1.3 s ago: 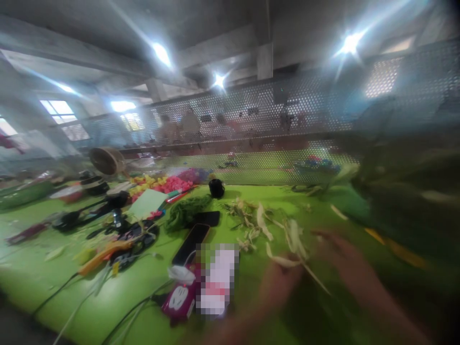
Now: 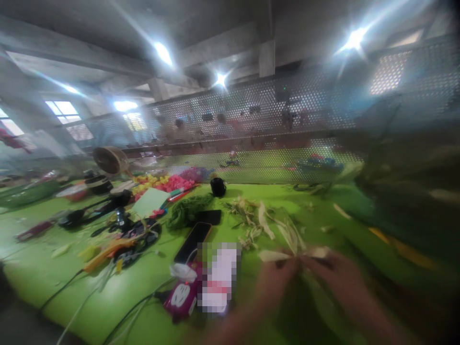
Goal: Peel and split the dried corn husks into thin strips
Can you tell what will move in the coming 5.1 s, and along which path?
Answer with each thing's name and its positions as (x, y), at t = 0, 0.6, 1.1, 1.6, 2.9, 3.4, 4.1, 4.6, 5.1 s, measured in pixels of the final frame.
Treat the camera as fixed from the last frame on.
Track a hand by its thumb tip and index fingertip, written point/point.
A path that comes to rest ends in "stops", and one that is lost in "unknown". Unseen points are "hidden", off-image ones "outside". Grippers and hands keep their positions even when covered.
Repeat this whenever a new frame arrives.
pale corn husk bunch: (297, 253) (292, 248) (294, 247) (298, 250) (298, 248) (291, 244) (295, 248) stops
right hand: (304, 256)/(305, 263) (296, 276)/(287, 259) (307, 262)/(304, 261) (306, 255)/(307, 262) (304, 256)/(305, 262) (300, 255)/(296, 256) (300, 268)/(293, 265) (304, 260)/(299, 260) (303, 259)/(310, 261)

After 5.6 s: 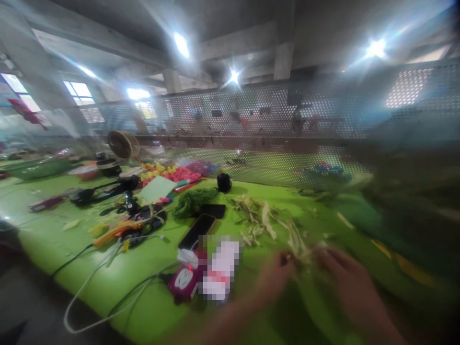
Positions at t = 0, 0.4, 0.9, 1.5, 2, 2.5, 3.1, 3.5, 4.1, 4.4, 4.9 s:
left hand: (299, 264)/(301, 268) (297, 273)/(297, 276) (297, 278)/(296, 281) (304, 278)/(299, 279) (300, 280)/(297, 284) (299, 284)/(302, 287) (304, 276)/(299, 278) (294, 256)/(294, 258) (286, 246)/(283, 244) (288, 248)/(285, 251) (291, 252)/(290, 253)
right hand: (318, 251)/(312, 254) (304, 265)/(299, 270) (304, 270)/(297, 273) (305, 270)/(295, 269) (303, 270)/(297, 274) (305, 273)/(293, 266) (306, 265)/(302, 264) (309, 263)/(301, 257) (294, 273)/(284, 263) (294, 275)/(289, 265) (298, 273)/(290, 262)

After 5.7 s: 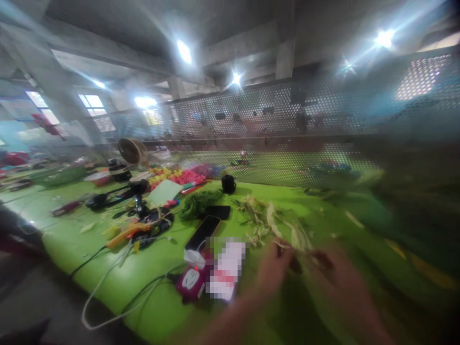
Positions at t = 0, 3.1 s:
pale corn husk bunch: (300, 248) (312, 266)
left hand: (294, 249)/(291, 252) (313, 272)/(318, 285)
right hand: (307, 263)/(306, 260) (320, 252)/(321, 259)

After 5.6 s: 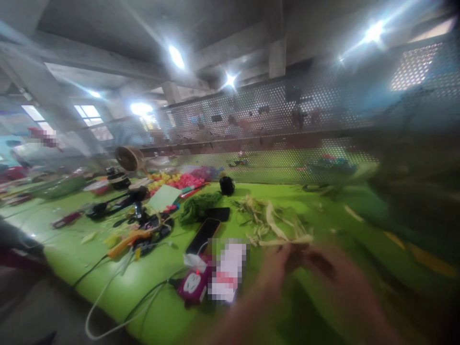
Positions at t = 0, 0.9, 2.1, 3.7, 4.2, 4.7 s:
pale corn husk bunch: (296, 241) (295, 246) (307, 251) (303, 247) (302, 246) (300, 244)
right hand: (309, 259)/(306, 259) (303, 266)/(303, 272) (314, 251)/(316, 260) (311, 255)/(313, 264) (312, 254)/(308, 255) (299, 268)/(305, 286)

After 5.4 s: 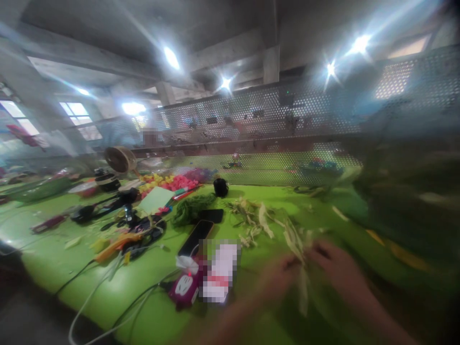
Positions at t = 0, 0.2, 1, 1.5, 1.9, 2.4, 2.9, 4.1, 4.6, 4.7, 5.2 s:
pale corn husk bunch: (300, 254) (299, 254) (293, 248) (295, 252) (293, 248) (297, 250) (294, 248) (291, 241) stops
left hand: (306, 264)/(315, 264) (307, 265)/(314, 262) (290, 253)/(290, 256) (295, 252)/(291, 257) (291, 253)/(294, 251) (298, 264)/(294, 263) (298, 258)/(299, 249) unknown
right hand: (306, 248)/(312, 261) (303, 243)/(300, 245) (299, 256)/(299, 260) (300, 253)/(301, 258) (299, 253)/(296, 250) (301, 254)/(302, 263) (302, 253)/(295, 254) (297, 266)/(291, 256) unknown

